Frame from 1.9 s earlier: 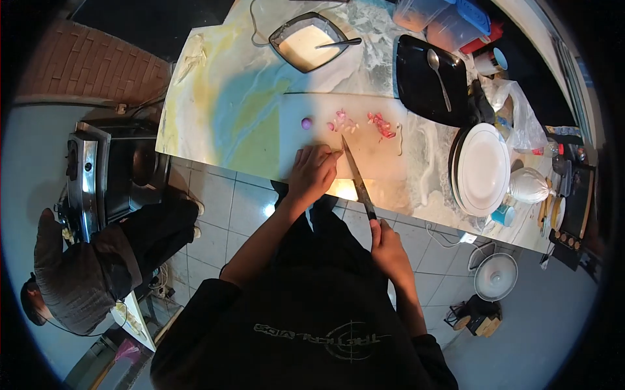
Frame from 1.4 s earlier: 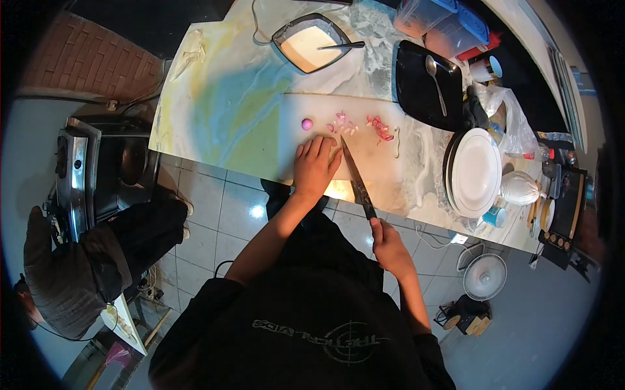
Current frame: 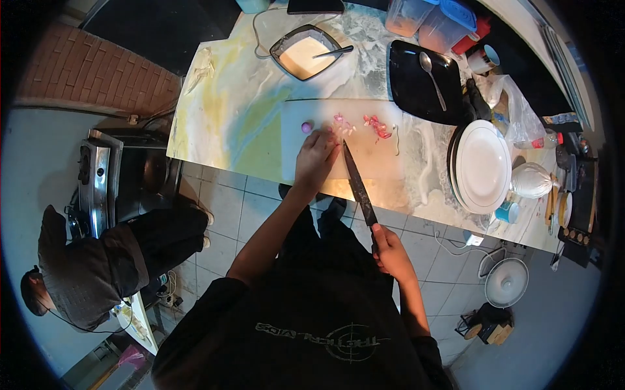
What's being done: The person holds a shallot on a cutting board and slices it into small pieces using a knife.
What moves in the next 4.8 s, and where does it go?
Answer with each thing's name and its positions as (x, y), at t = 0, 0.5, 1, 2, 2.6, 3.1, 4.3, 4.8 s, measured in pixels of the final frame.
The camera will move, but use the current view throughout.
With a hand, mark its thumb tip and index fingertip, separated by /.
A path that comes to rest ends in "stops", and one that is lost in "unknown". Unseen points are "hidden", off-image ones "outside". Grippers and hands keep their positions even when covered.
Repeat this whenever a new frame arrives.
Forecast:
kitchen knife with black handle: (361, 195) (358, 194) (359, 184) (336, 174) (334, 173) (336, 174) (334, 177) (336, 188)
left hand: (339, 150)/(335, 141) (328, 134)/(328, 116) (332, 147)/(334, 137) (317, 160)/(323, 141) stops
right hand: (376, 223)/(376, 244) (371, 221)/(372, 235) (370, 213)/(371, 220) (339, 207)/(343, 215) (337, 206)/(339, 216) (338, 206)/(342, 214) (334, 207)/(337, 216) (336, 220)/(339, 228)

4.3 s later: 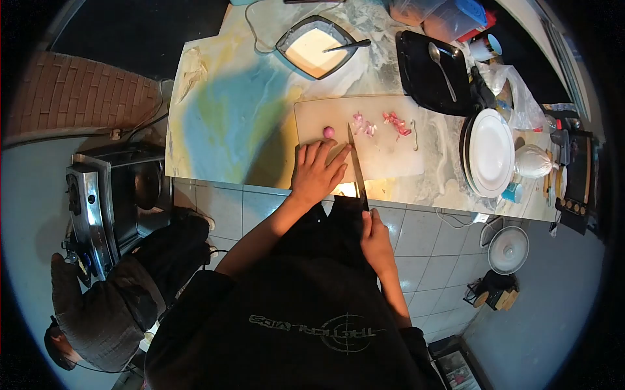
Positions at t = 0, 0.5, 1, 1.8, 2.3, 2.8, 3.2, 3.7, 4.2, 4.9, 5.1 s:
kitchen knife with black handle: (360, 180) (364, 191) (363, 182) (359, 183) (362, 189) (360, 185) (359, 185) (361, 188) (365, 194) (381, 189) (378, 192)
left hand: (344, 167)/(350, 146) (343, 167)/(346, 148) (342, 166)/(346, 147) (342, 163)/(347, 147) (342, 163)/(346, 147) (341, 162)/(346, 147) (340, 161)/(348, 147) (341, 162)/(347, 146) (343, 158)/(345, 138) (350, 134)/(353, 116) (353, 135)/(357, 117)
right hand: (366, 212)/(366, 218) (369, 225)/(371, 231) (370, 217)/(373, 221) (363, 216)/(369, 219) (369, 222)/(374, 226) (367, 220)/(372, 225) (367, 220)/(371, 226) (369, 220)/(375, 227) (374, 228)/(378, 231) (387, 229)/(386, 233) (385, 231)/(383, 234)

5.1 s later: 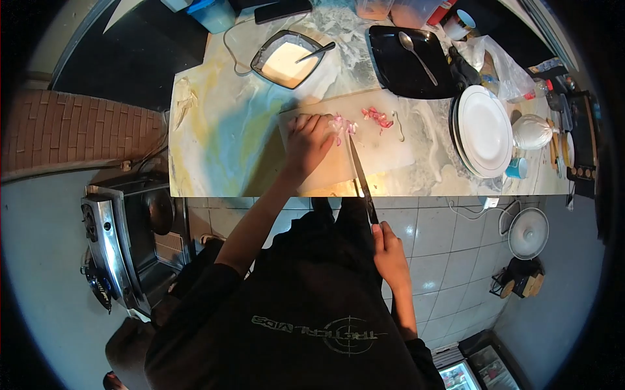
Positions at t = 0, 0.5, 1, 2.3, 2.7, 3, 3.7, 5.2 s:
left hand: (333, 135)/(333, 117) (324, 135)/(330, 119) (330, 138)/(333, 125) (333, 164)/(336, 150) (334, 163)/(336, 149) (333, 163)/(337, 149) (328, 161)/(330, 150) (330, 163)/(331, 150)

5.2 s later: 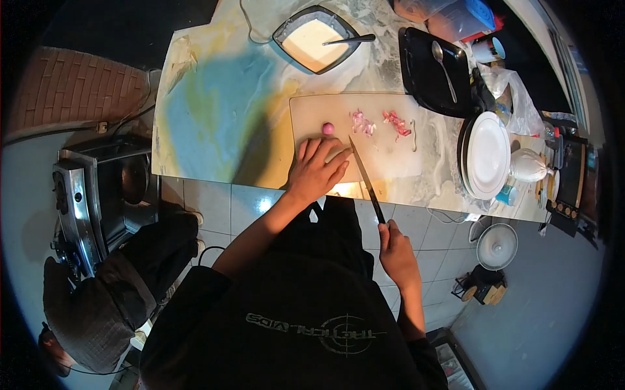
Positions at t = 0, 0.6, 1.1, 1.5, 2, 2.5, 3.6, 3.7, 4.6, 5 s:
left hand: (344, 163)/(349, 150) (344, 163)/(349, 150) (345, 164)/(346, 151) (345, 164)/(347, 152) (344, 163)/(348, 149) (343, 162)/(347, 149) (342, 141)/(352, 125) (345, 140)/(356, 123) (348, 166)/(353, 142) (350, 166)/(356, 144)
right hand: (382, 226)/(387, 232) (376, 232)/(374, 241) (373, 233)/(374, 241) (369, 229)/(374, 236) (370, 228)/(376, 235) (372, 234)/(376, 239) (384, 230)/(381, 235) (383, 230)/(381, 233) (374, 226)/(374, 224) (374, 226)/(374, 225)

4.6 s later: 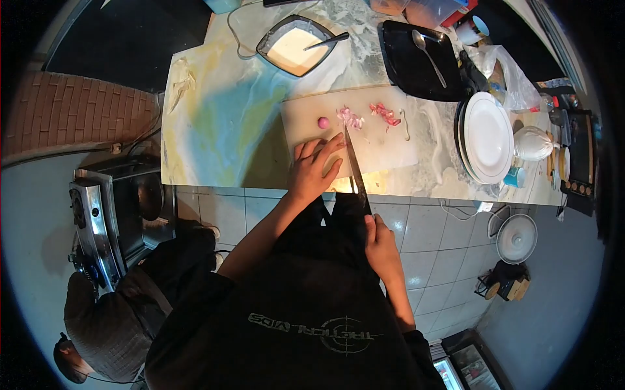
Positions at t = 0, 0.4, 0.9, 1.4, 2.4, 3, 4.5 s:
kitchen knife with black handle: (359, 181) (359, 181) (359, 181) (356, 180) (356, 179) (358, 180) (374, 195)
left hand: (339, 160)/(340, 135) (341, 160)/(342, 137) (338, 160)/(339, 138) (337, 160)/(337, 139) (331, 157)/(332, 142) (343, 144)/(338, 131) (346, 135)/(353, 131)
right hand: (369, 216)/(372, 217) (369, 216)/(372, 217) (368, 215)/(369, 224) (365, 215)/(366, 224) (363, 212)/(365, 222) (364, 214)/(363, 215) (387, 224)/(378, 247)

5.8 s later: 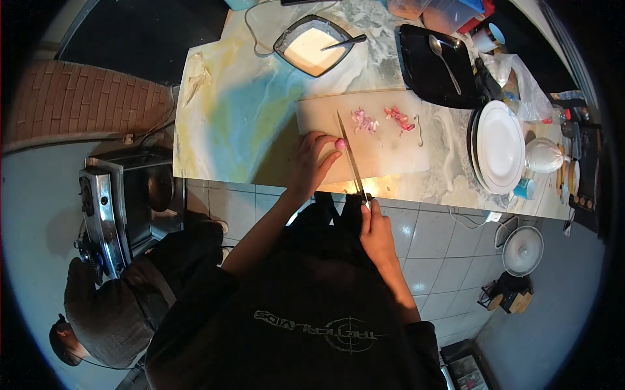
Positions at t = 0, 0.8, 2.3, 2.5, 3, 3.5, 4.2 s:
round peeled purple shallot: (341, 144) (341, 144) (342, 143) (342, 142) (342, 142) (336, 141) (324, 145)
left hand: (340, 155)/(337, 141) (342, 151)/(337, 142) (339, 150)/(336, 142) (339, 150)/(337, 142) (342, 150)/(337, 139) (337, 147)/(336, 136) (325, 155)/(324, 139)
right hand: (364, 206)/(368, 210) (361, 204)/(365, 204) (355, 198)/(364, 195) (355, 195)/(363, 193) (354, 194)/(359, 192) (361, 217)/(365, 215) (373, 211)/(370, 221)

